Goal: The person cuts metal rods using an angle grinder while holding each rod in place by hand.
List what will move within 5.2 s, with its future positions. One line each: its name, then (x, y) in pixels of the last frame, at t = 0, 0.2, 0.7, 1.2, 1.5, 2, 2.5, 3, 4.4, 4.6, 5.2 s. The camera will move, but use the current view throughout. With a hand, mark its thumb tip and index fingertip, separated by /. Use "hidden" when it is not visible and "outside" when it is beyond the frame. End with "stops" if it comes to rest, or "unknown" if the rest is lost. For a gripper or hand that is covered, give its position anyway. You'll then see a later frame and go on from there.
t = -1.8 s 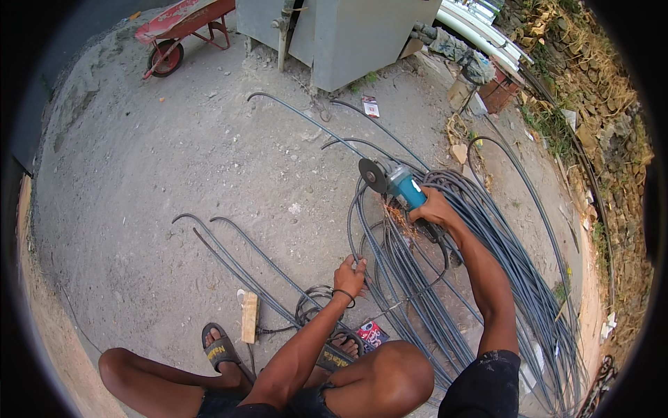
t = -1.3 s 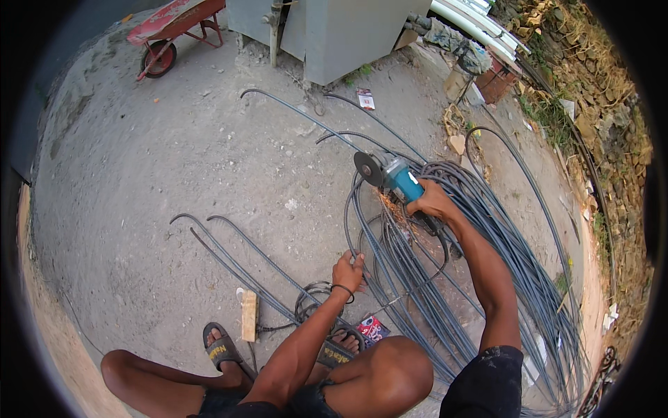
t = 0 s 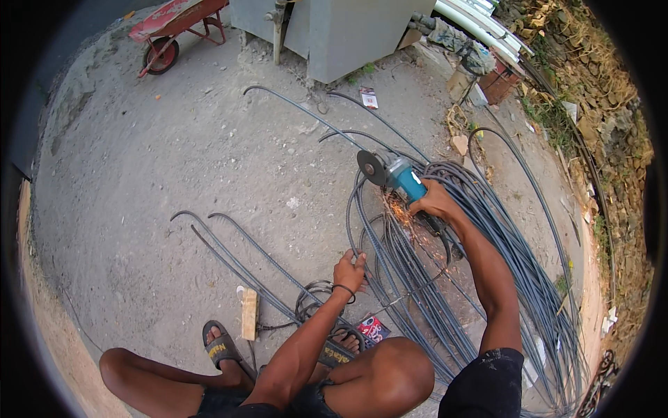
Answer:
short curved metal rod: (349, 232) (349, 232) (347, 246) (347, 246) (347, 246) (352, 243) stops
left hand: (364, 254)/(362, 254) (363, 255)/(358, 254) (542, 389)/(594, 372) unknown

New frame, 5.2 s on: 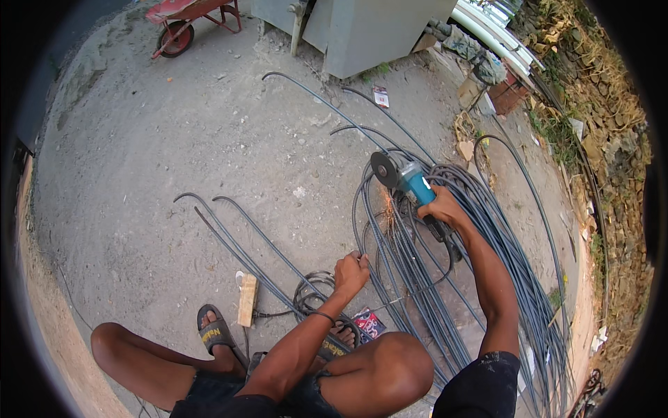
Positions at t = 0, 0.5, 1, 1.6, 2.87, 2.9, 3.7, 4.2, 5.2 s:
teal angle grinder: (414, 183) (414, 183) (414, 184) (414, 183) (451, 209) (455, 212) (489, 269) (494, 280) (427, 185)
short curved metal rod: (355, 234) (355, 234) (355, 235) (355, 234) (352, 231) (352, 232) (365, 223) (306, 254) (302, 255)
left hand: (365, 255)/(360, 260) (365, 256)/(362, 261) (365, 256)/(361, 261) (364, 255)/(360, 260) (364, 250)/(364, 258) (364, 249)/(365, 257) (371, 248)/(373, 256) (328, 277)/(326, 289) (386, 242)/(378, 249)
right hand: (420, 214)/(426, 201) (420, 214)/(424, 199) (419, 215)/(424, 198) (419, 215)/(424, 197) (443, 233)/(445, 218) (445, 236)/(447, 221) (469, 296)/(472, 279) (475, 307)/(476, 290) (428, 214)/(430, 199)

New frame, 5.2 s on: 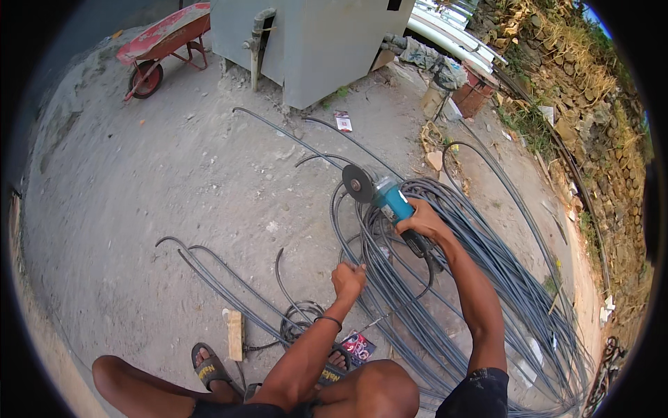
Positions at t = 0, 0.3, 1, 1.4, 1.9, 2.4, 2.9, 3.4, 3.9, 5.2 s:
teal angle grinder: (391, 202) (381, 200) stops

